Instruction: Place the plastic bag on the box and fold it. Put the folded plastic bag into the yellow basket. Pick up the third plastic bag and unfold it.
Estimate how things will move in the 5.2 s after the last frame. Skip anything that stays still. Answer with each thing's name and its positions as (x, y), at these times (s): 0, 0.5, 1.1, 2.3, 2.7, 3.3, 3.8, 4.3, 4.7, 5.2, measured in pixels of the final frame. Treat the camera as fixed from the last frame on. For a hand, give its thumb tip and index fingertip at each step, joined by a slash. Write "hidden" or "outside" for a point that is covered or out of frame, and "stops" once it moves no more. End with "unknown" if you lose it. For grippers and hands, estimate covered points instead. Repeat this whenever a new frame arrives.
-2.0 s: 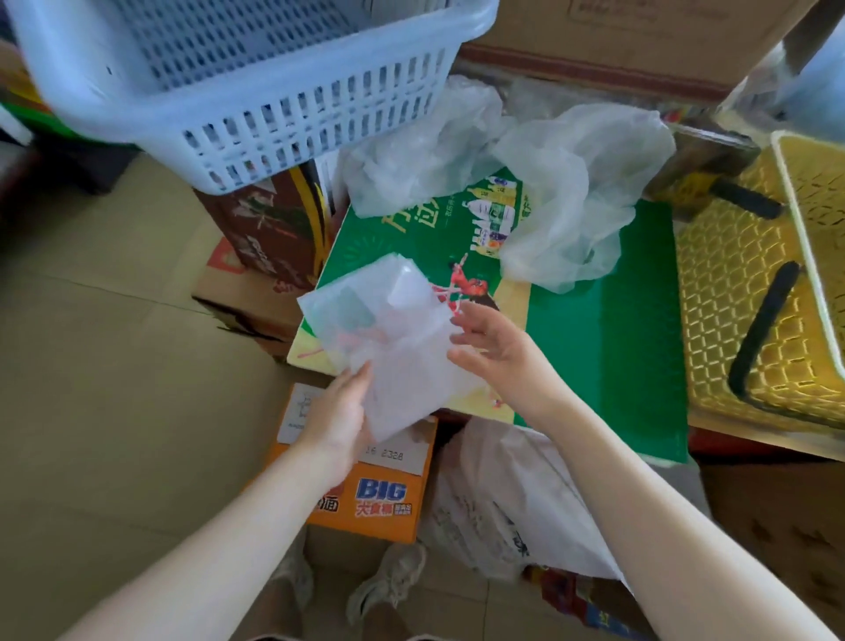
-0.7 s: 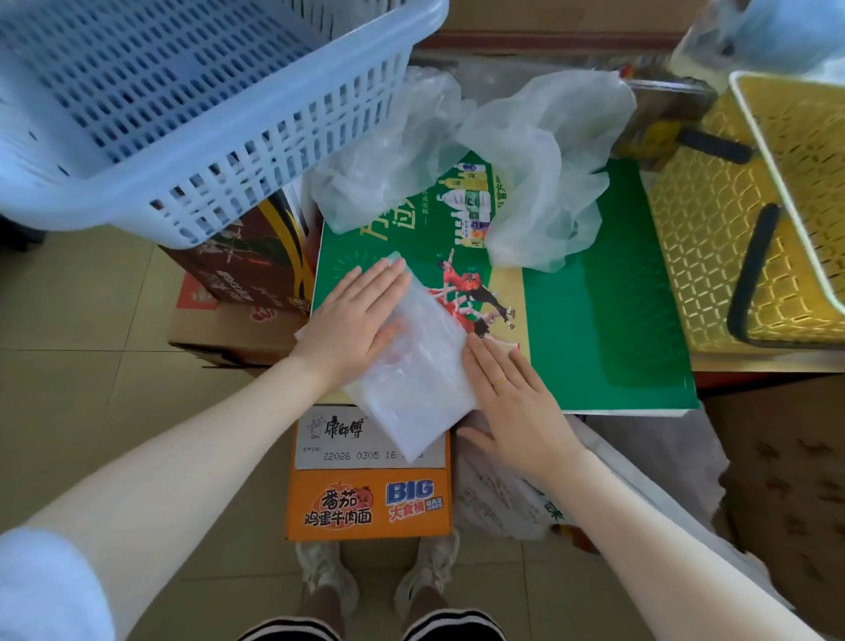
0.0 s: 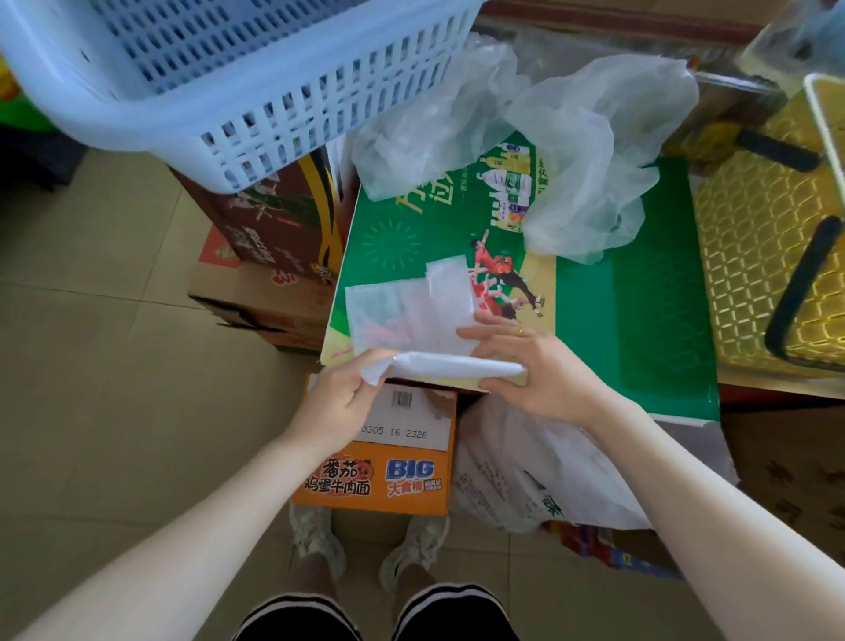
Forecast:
translucent white plastic bag: (425, 330) (416, 322) (425, 318) (427, 325) (406, 324) (446, 378) outside (789, 297) outside hidden
translucent white plastic bag: (597, 152) (597, 152) (597, 152) (597, 152) (597, 152) (597, 152) (597, 152) (597, 152) (596, 155) (641, 239)
left hand: (392, 364)/(416, 353) (361, 322)/(347, 355) (382, 324)/(378, 294) (397, 379)/(404, 315) (367, 370)/(373, 332) (444, 337)/(448, 333) (786, 273)/(759, 262) (699, 278)/(691, 267) (587, 258)/(584, 204) (583, 282)/(592, 275)
right hand: (474, 379)/(464, 360) (465, 320)/(491, 342) (474, 305)/(476, 321) (459, 330)/(469, 279) (439, 344)/(441, 312) (460, 388)/(475, 373) outside (822, 274)/(832, 278) outside/(834, 158) (602, 278)/(597, 251)

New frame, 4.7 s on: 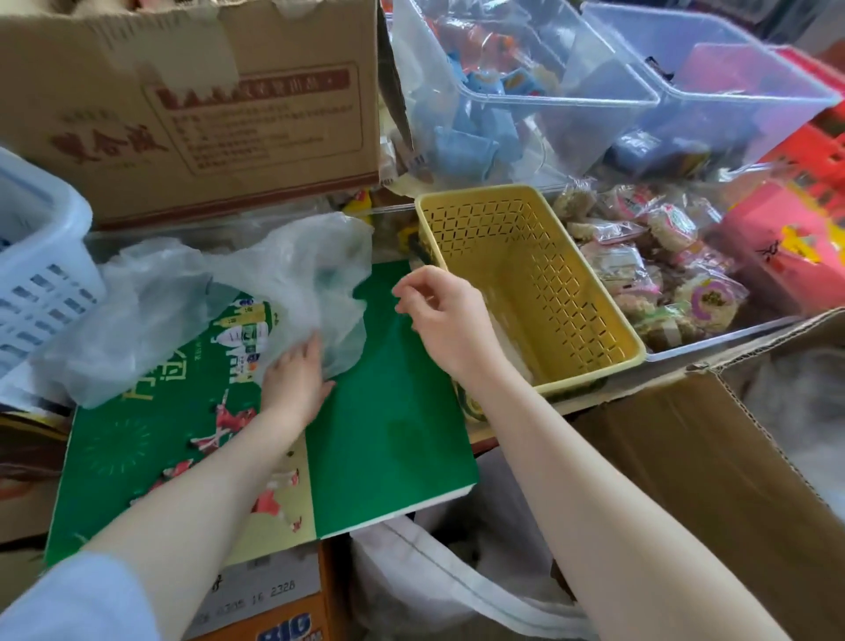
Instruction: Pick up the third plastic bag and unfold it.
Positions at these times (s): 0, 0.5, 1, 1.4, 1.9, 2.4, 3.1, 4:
translucent white plastic bag: (310, 288) (312, 376) (204, 635) outside outside outside outside outside
left hand: (330, 377)/(311, 333) (238, 451)/(254, 437) (93, 602)/(129, 566) outside outside outside outside outside
right hand: (407, 284)/(394, 285) (282, 427)/(286, 395) (187, 493)/(207, 515) (152, 601)/(131, 591) outside (187, 548)/(152, 552) outside outside

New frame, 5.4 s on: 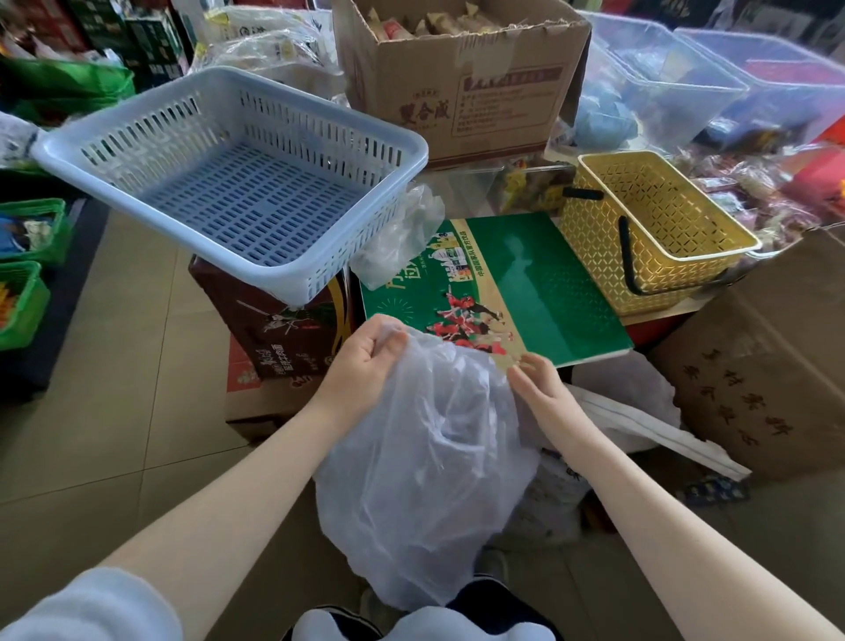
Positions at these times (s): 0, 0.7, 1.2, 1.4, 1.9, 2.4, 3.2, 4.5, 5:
translucent white plastic bag: (425, 456) (442, 420) (415, 412) (406, 420) (454, 419) (505, 427) (425, 423) (536, 431) (563, 396)
left hand: (409, 329)/(413, 344) (334, 331)/(347, 339) (423, 306)/(413, 334) (401, 293)/(387, 323) (387, 326)/(375, 324) (426, 388)/(421, 377) (412, 345)/(422, 349) (533, 411)/(510, 407) (565, 364)/(546, 383)
right hand: (500, 367)/(513, 354) (580, 382)/(579, 381) (426, 359)/(441, 338) (443, 367)/(451, 362) (515, 367)/(527, 393) (557, 349)/(565, 372) (461, 392)/(494, 399) (568, 368)/(577, 360) (631, 309)/(617, 295)

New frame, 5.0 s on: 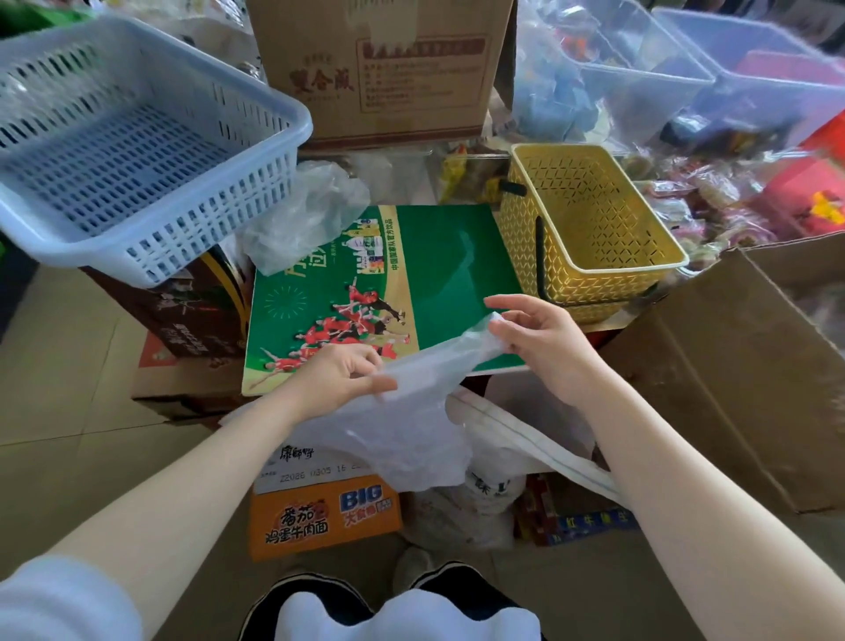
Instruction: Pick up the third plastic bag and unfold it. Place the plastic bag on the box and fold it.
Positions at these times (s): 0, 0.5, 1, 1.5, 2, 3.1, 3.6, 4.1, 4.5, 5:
translucent white plastic bag: (396, 416) (410, 407) (416, 400) (436, 396) (403, 396) (388, 333) (355, 326) (335, 317) (337, 314) (352, 317)
left hand: (399, 381)/(389, 399) (404, 373)/(395, 388) (413, 349)/(387, 381) (412, 361)/(382, 390) (395, 361)/(354, 374) (374, 234)/(355, 245) (343, 297)/(343, 285) (294, 381)/(297, 336) (219, 352)/(248, 322) (269, 374)/(319, 334)
right hand: (490, 325)/(481, 307) (510, 319)/(502, 317) (498, 305)/(475, 280) (508, 315)/(509, 327) (484, 331)/(479, 310) (460, 288)/(466, 266) (390, 347)/(405, 319) (321, 350)/(349, 323) (458, 368)/(447, 343) (489, 365)/(470, 340)

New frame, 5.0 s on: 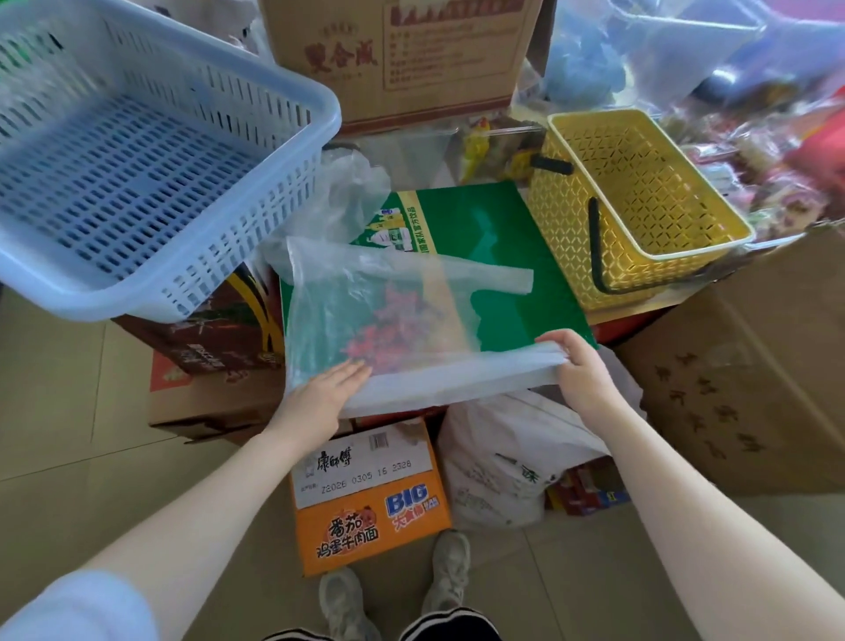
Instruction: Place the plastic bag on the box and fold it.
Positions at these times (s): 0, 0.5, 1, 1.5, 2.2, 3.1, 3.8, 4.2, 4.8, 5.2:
translucent white plastic bag: (403, 328) (423, 321) (408, 324) (412, 336) (411, 330) (412, 360) (429, 351) (446, 346) (452, 348) (442, 356)
left hand: (320, 398)/(367, 349) (403, 411)/(392, 354) (369, 327)/(368, 301) (353, 302)/(323, 271) (334, 405)/(342, 399) (318, 333)/(308, 346) (406, 347)/(374, 299) (469, 371)/(451, 311) (466, 380)/(464, 324) (420, 360)/(395, 313)
right hand: (558, 367)/(534, 342) (405, 374)/(406, 338) (426, 329)/(433, 297) (467, 296)/(482, 269) (474, 414)/(452, 375) (445, 328)/(455, 323) (475, 320)/(491, 325) (514, 352)/(511, 323) (528, 330)/(528, 308) (482, 351)/(495, 324)

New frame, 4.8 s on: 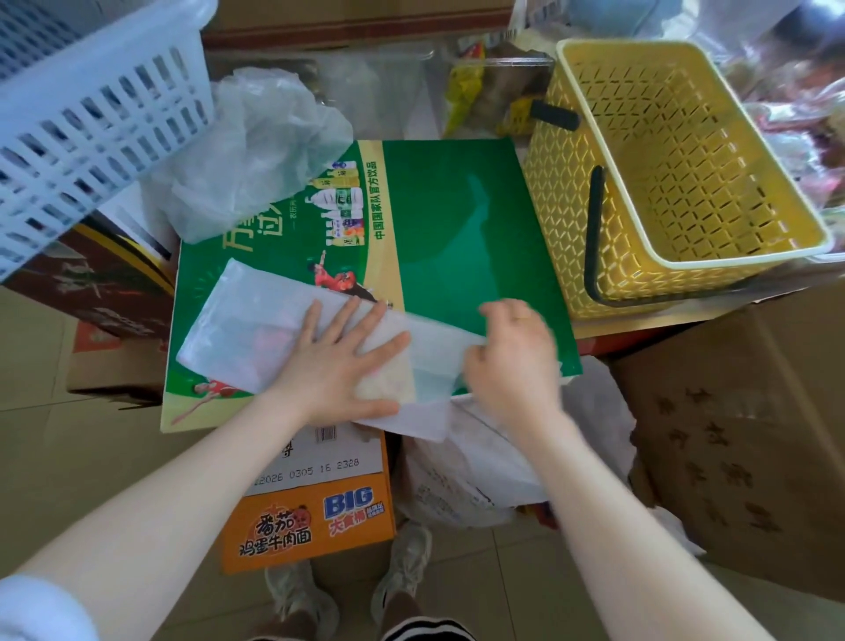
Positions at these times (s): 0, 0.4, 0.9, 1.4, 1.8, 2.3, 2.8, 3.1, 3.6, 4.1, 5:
translucent white plastic bag: (383, 354) (376, 361) (359, 354) (364, 392) (309, 330) (351, 320) (335, 332) (344, 342) (340, 335) (339, 334) (328, 323)
left hand: (396, 398)/(407, 324) (336, 368)/(322, 299) (361, 408)/(345, 356) (351, 409)/(377, 389) (309, 404)/(269, 343) (347, 340)/(347, 353) (306, 377)/(292, 379) (358, 304)/(358, 271) (355, 280)/(360, 259) (345, 290)/(348, 241) (329, 399)/(306, 342)
right hand: (485, 343)/(492, 312) (428, 359)/(455, 324) (450, 353)/(475, 343) (443, 382)/(414, 385) (353, 302)/(376, 338) (420, 288)/(419, 314) (388, 297)/(410, 310) (384, 287)/(408, 299) (384, 308)/(401, 324) (349, 350)/(359, 310) (339, 342)/(351, 300)

